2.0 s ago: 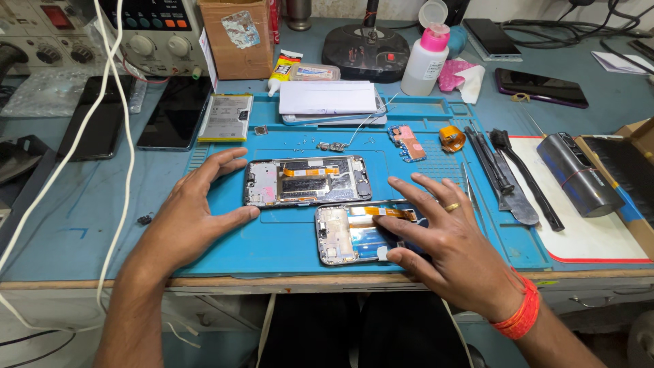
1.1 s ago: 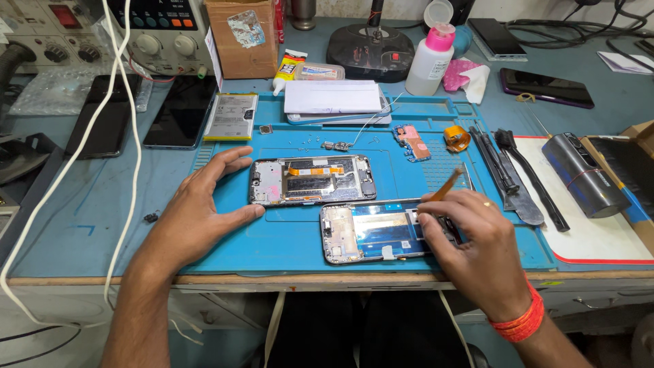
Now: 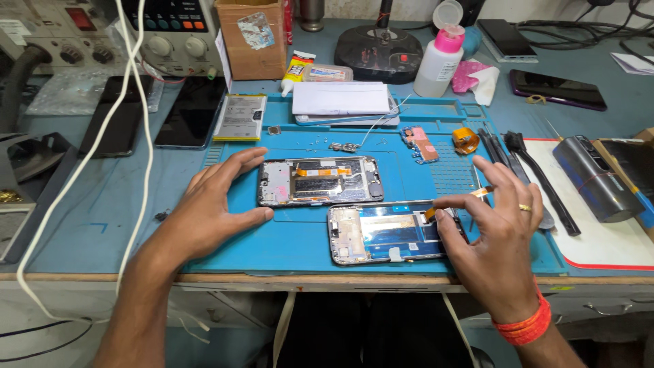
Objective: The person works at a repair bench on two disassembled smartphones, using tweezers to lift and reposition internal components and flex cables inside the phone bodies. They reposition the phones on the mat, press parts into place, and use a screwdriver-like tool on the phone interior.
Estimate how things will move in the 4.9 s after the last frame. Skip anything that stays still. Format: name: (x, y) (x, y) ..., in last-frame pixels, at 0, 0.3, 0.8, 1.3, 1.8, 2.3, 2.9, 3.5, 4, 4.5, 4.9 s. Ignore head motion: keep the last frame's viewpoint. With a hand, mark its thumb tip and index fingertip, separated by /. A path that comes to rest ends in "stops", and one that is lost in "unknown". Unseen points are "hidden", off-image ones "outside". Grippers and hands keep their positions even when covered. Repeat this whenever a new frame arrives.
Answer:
left hand: (270, 219)/(262, 150) (273, 219)/(265, 152) (272, 222)/(257, 135) (273, 222)/(258, 132) (276, 220)/(257, 127) (275, 222)/(256, 128) (272, 222)/(256, 130) (274, 223)/(256, 131) (271, 219)/(249, 140) (269, 220)/(259, 154) (270, 219)/(263, 159)
right hand: (438, 218)/(439, 207) (440, 216)/(445, 201) (443, 216)/(446, 201) (444, 217)/(447, 202) (447, 216)/(451, 201) (447, 216)/(451, 201) (445, 216)/(449, 201) (445, 214)/(450, 202) (471, 186)/(495, 150) (439, 171)/(417, 100) (433, 167)/(410, 110)

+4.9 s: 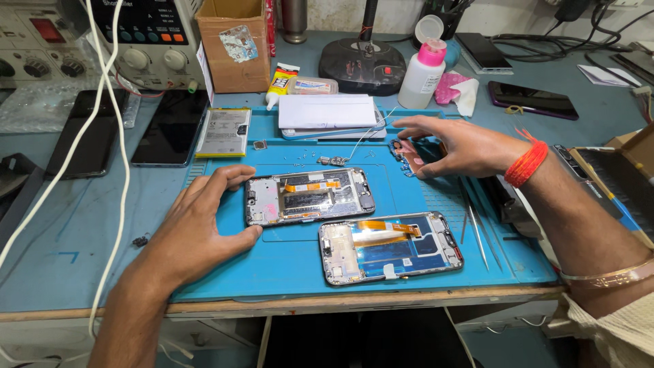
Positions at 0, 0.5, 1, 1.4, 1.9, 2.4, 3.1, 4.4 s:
small circuit board with copper shielding: (407, 156) (406, 133) (403, 127) (389, 155) (379, 192) (392, 161) (328, 236) (357, 250)
left hand: (257, 235)/(249, 173) (260, 195)/(241, 153) (371, 159)/(365, 156) (343, 155)/(343, 146) (331, 174)/(346, 163) (317, 179)/(319, 153) (298, 231)/(297, 224) (333, 285)/(325, 212)
right hand: (420, 176)/(395, 121) (402, 163)/(415, 81) (378, 168)/(441, 86) (405, 184)/(445, 70) (390, 229)/(364, 125) (388, 203)/(371, 124) (338, 279)/(309, 200) (370, 288)/(342, 219)

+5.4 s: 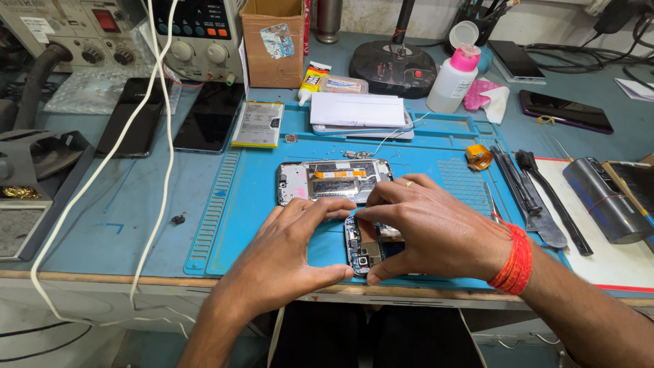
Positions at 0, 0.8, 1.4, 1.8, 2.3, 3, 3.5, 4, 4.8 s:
left hand: (347, 278)/(347, 208) (348, 275)/(348, 208) (350, 256)/(347, 205) (347, 255)/(348, 208) (344, 255)/(344, 214) (345, 255)/(345, 241) stops
right hand: (377, 290)/(358, 230) (375, 289)/(355, 232) (372, 289)/(353, 231) (373, 288)/(348, 220) (369, 288)/(350, 223) (380, 300)/(351, 235) (421, 293)/(390, 224) (393, 282)/(384, 264) (398, 269)/(395, 257)

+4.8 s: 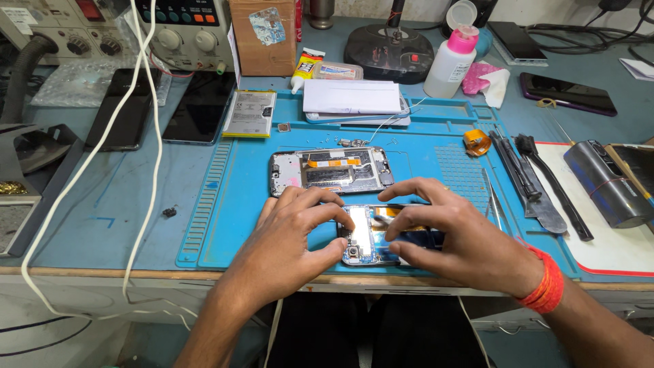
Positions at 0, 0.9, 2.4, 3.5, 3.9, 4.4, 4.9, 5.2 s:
phone frame with blue interior and orange flex cable: (402, 235) (402, 235) (413, 229) (394, 233) (396, 230) (393, 232) stops
small circuit board with copper shielding: (359, 235) (359, 235) (358, 223) (391, 173) (398, 175) (396, 177) stops
left hand: (341, 247)/(343, 233) (341, 246)/(343, 232) (361, 251)/(335, 176) (391, 179)/(379, 136) (382, 196)/(378, 152) (383, 182)/(387, 169) (363, 167)/(377, 169) (365, 169)/(376, 173)
right hand: (395, 258)/(393, 246) (391, 254)/(390, 245) (446, 266)/(426, 195) (430, 178)/(415, 158) (417, 189)/(411, 175) (416, 192)/(411, 178) stops

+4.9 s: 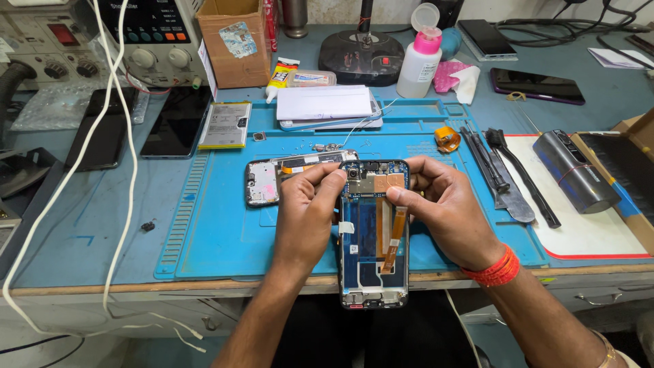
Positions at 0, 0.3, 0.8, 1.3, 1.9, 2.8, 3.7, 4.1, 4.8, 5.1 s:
phone frame with blue interior and orange flex cable: (374, 234) (373, 235) (373, 235) (372, 236) (372, 235) (372, 235) (338, 198) (365, 217) (373, 223) (373, 223)
small circuit board with copper shielding: (374, 180) (373, 181) (372, 181) (371, 182) (372, 181) (372, 181) (292, 172) (316, 210) (325, 222) (327, 225)
left hand: (341, 170)/(356, 171) (343, 172)/(356, 175) (355, 179)/(362, 169) (355, 178)/(359, 176) (355, 179)/(364, 170) (370, 194)/(367, 166) (300, 184)/(270, 172) (317, 211)/(277, 147) (330, 229)/(311, 171) (332, 231)/(314, 176)
right hand: (392, 192)/(390, 180) (391, 193)/(389, 179) (391, 193)/(388, 180) (388, 196)/(387, 181) (389, 194)/(387, 179) (392, 194)/(389, 179) (372, 260)/(383, 185) (411, 256)/(394, 184) (421, 249)/(397, 194) (422, 250)/(393, 193)

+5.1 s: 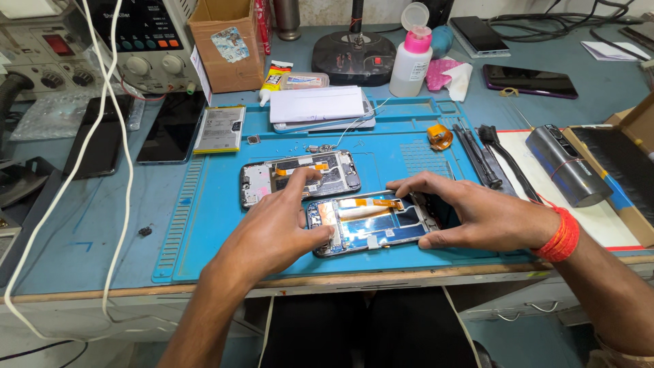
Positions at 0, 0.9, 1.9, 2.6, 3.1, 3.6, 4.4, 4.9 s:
black precision screwdriver: (481, 158) (483, 161) (548, 114) (524, 122) (497, 125) (425, 161) (398, 173) (380, 187)
left hand: (329, 231)/(310, 177) (333, 220)/(317, 198) (310, 145)/(314, 140) (304, 149)/(310, 144) (317, 135)/(314, 133) (345, 220)/(337, 182) (343, 226)/(336, 192) (347, 239)/(343, 205)
right hand: (419, 248)/(389, 191) (478, 165)/(486, 163) (553, 101)/(549, 102) (539, 111)/(532, 113) (514, 126)/(512, 119) (442, 156)/(454, 127) (412, 170)/(415, 126) (390, 194)/(378, 143)

